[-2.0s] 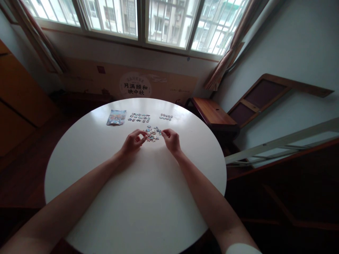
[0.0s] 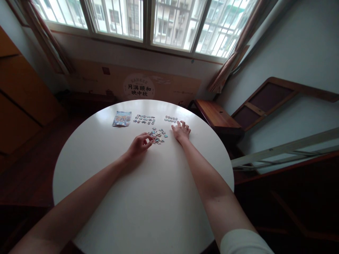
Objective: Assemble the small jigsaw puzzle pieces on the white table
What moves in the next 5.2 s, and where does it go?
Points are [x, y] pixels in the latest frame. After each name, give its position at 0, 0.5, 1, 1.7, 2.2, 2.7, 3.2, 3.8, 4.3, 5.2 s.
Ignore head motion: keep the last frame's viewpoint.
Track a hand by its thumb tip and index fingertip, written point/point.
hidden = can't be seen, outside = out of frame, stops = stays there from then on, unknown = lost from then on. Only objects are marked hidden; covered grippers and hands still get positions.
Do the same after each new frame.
right hand: [173, 126]/[177, 122] [167, 134]/[167, 133] [165, 137]/[165, 135] [160, 134]/[160, 132] [156, 140]/[156, 136] [156, 138]/[156, 136] [155, 140]/[156, 139] stops

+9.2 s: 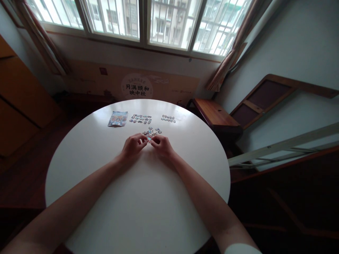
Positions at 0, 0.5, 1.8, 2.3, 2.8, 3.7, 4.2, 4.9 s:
small turquoise jigsaw piece: [149, 139] [140, 131] [129, 125] stops
left hand: [149, 141]/[147, 142] [139, 132]/[139, 132] [139, 132]/[133, 126] [139, 133]/[131, 125] [139, 133]/[131, 125] [139, 135]/[140, 134] [144, 140]/[146, 138] [144, 141]/[147, 140]
right hand: [151, 141]/[151, 143] [151, 140]/[149, 139] [150, 141]/[148, 141] [151, 141]/[148, 141] [151, 141]/[148, 141] [158, 137]/[155, 135] [156, 140]/[155, 136] [158, 139]/[157, 138]

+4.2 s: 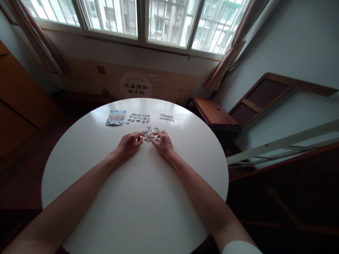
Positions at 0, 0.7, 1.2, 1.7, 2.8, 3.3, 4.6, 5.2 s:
right hand: [154, 139]/[153, 135] [156, 138]/[155, 137] [150, 136]/[150, 135] [149, 136]/[148, 141] stops

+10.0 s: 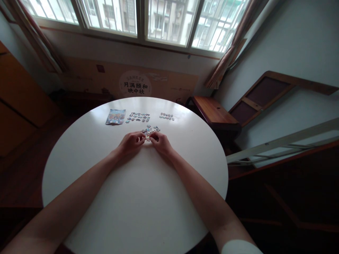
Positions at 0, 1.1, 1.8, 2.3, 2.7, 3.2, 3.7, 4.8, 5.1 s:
small cream jigsaw piece: [148, 137] [165, 131] [164, 126] [160, 120] stops
right hand: [151, 139]/[149, 139] [167, 132]/[167, 134] [165, 130]/[162, 128] [161, 125]/[158, 123] [161, 125]/[159, 121] [161, 129]/[160, 126] [159, 136]/[159, 136] stops

